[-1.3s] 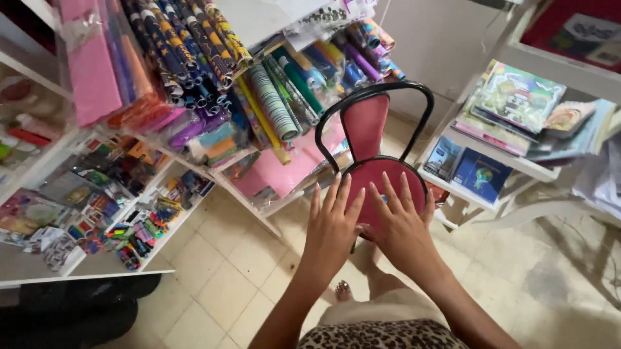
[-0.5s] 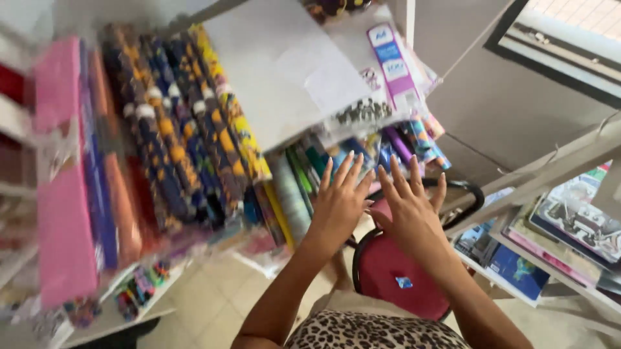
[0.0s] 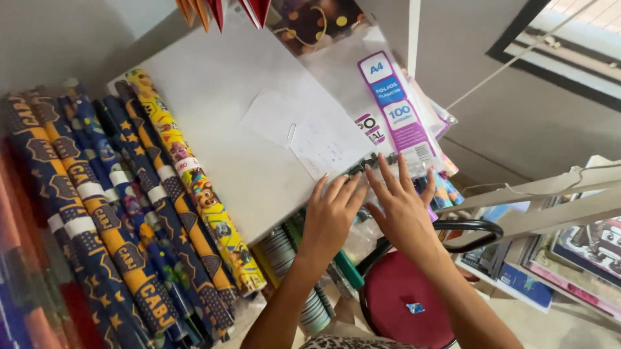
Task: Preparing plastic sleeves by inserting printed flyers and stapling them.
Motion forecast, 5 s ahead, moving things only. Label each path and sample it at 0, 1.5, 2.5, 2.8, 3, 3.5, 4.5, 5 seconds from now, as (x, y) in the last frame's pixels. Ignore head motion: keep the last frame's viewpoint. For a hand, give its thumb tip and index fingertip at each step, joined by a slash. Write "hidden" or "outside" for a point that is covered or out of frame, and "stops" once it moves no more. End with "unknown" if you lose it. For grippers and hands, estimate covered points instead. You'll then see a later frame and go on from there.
left hand: (356, 198)/(365, 185) outside outside outside outside unknown
right hand: (369, 206)/(366, 171) outside outside outside outside outside unknown

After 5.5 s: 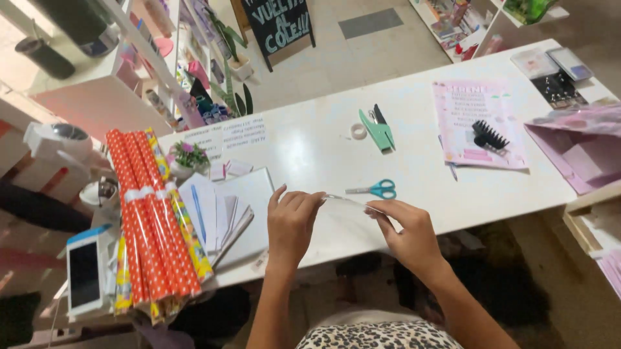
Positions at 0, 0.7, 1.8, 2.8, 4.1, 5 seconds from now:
clear plastic sleeve: (344, 218) (339, 155) (324, 164) (323, 161) (322, 151) (338, 141)
left hand: (320, 200)/(323, 196) (354, 132)/(354, 125) (349, 133)/(349, 127) (354, 140)/(354, 132) (354, 145)/(352, 142) (365, 149)/(355, 141)
right hand: (375, 215)/(363, 206) (355, 138)/(357, 142) (359, 149)/(364, 137) (361, 145)/(365, 131) (360, 145)/(358, 142) (360, 147)/(369, 142)

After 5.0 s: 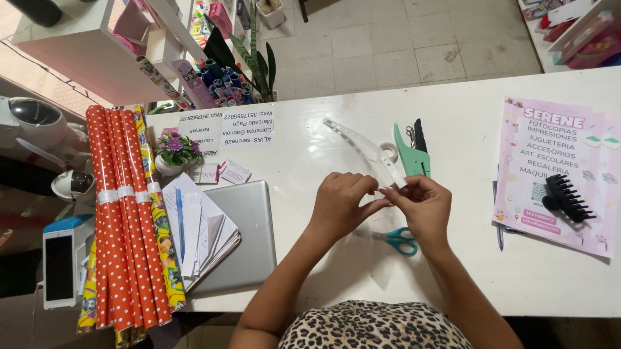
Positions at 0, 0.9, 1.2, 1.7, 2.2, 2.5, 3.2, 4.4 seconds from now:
clear plastic sleeve: (354, 179) (366, 173) (373, 168) (360, 178) (368, 170) (368, 161) (369, 156) (357, 155)
left hand: (387, 203)/(375, 191) (374, 182)/(378, 176) (377, 192)/(383, 174) (333, 163)/(344, 155) (374, 179)/(362, 154) (374, 199)/(384, 164) (357, 178)/(367, 170) (350, 207)/(357, 206)
right hand: (383, 190)/(396, 184) (376, 196)/(400, 161) (387, 196)/(409, 163) (387, 191)/(388, 164) (410, 186)/(387, 166) (402, 182)/(410, 161) (403, 182)/(403, 178) (396, 198)/(385, 190)

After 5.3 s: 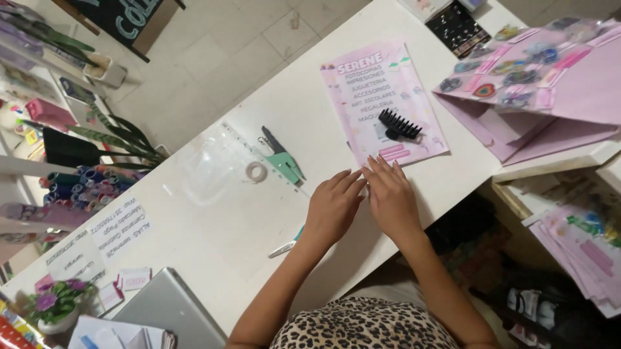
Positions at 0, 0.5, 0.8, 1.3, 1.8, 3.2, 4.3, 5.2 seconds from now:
clear plastic sleeve: (228, 194) (228, 194) (228, 194) (228, 194) (228, 194) (208, 211) (180, 193) (167, 203)
pink printed flyer: (380, 109) (380, 109) (376, 95) (318, 99) (263, 157) (287, 209) (272, 168) (278, 228)
black claw hair clip: (400, 126) (390, 120) (385, 111) (374, 119) (365, 137) stops
left hand: (358, 195)/(365, 181) (381, 171)/(382, 147) (380, 162)/(385, 152) (328, 150)/(333, 143) (292, 200)/(296, 193) (259, 261)/(258, 248) (230, 217)/(233, 207) (173, 230)/(180, 221)
right hand: (371, 185)/(361, 170) (392, 133)/(385, 112) (387, 125)/(380, 104) (379, 133)/(371, 112) (321, 191)/(303, 175) (313, 246)/(324, 231) (307, 198)/(316, 187) (322, 227)/(319, 218)

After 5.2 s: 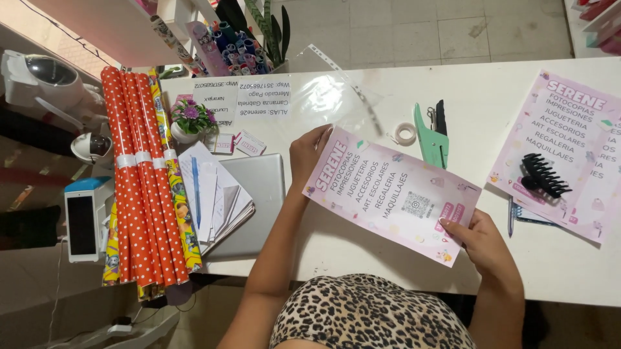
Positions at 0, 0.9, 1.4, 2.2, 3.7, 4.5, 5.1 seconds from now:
clear plastic sleeve: (330, 107) (327, 112) (350, 112) (387, 118) (367, 137) (359, 155) (380, 135)
pink printed flyer: (391, 194) (392, 155) (366, 143) (398, 136) (371, 149) (361, 179) (369, 155)
left hand: (329, 131)/(333, 128) (344, 142)/(345, 133) (362, 148)/(363, 138) (396, 168)/(400, 158) (347, 152)/(355, 161) (401, 132)/(398, 126) (435, 132)/(431, 132)
right hand: (444, 222)/(442, 213) (421, 191)/(425, 188) (389, 173)/(392, 174) (430, 161)/(430, 158) (402, 169)/(404, 168) (385, 189)/(391, 192) (402, 172)/(404, 159)

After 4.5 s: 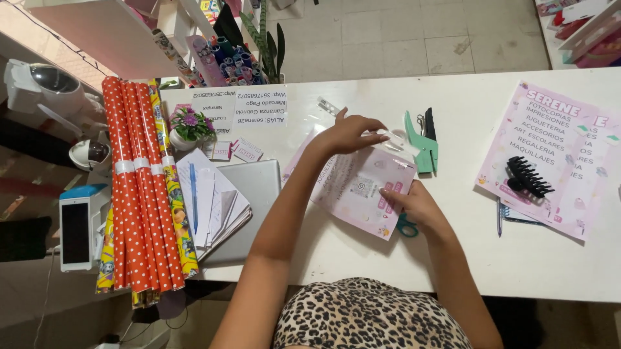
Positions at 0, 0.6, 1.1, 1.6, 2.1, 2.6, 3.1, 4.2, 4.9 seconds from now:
clear plastic sleeve: (349, 160) (369, 140) (375, 130) (359, 128) (350, 131) (360, 136) (361, 145) (350, 140) (356, 144)
pink printed flyer: (351, 182) (359, 160) (368, 137) (351, 137) (341, 137) (347, 142) (350, 151) (337, 148) (343, 144)
left hand: (388, 137)/(386, 131) (420, 137)/(416, 137) (387, 168)/(376, 140) (344, 183)/(336, 177) (329, 174)/(335, 176) (335, 181)/(336, 187) (333, 177)/(336, 180) (324, 170)/(329, 172) (334, 174)/(335, 177)
right hand: (375, 191)/(381, 195) (390, 176)/(392, 164) (384, 176)/(388, 166) (357, 170)/(366, 171) (353, 189)/(358, 180) (343, 188)/(340, 189) (341, 196)/(338, 192) (365, 184)/(364, 174) (354, 189)/(353, 191)

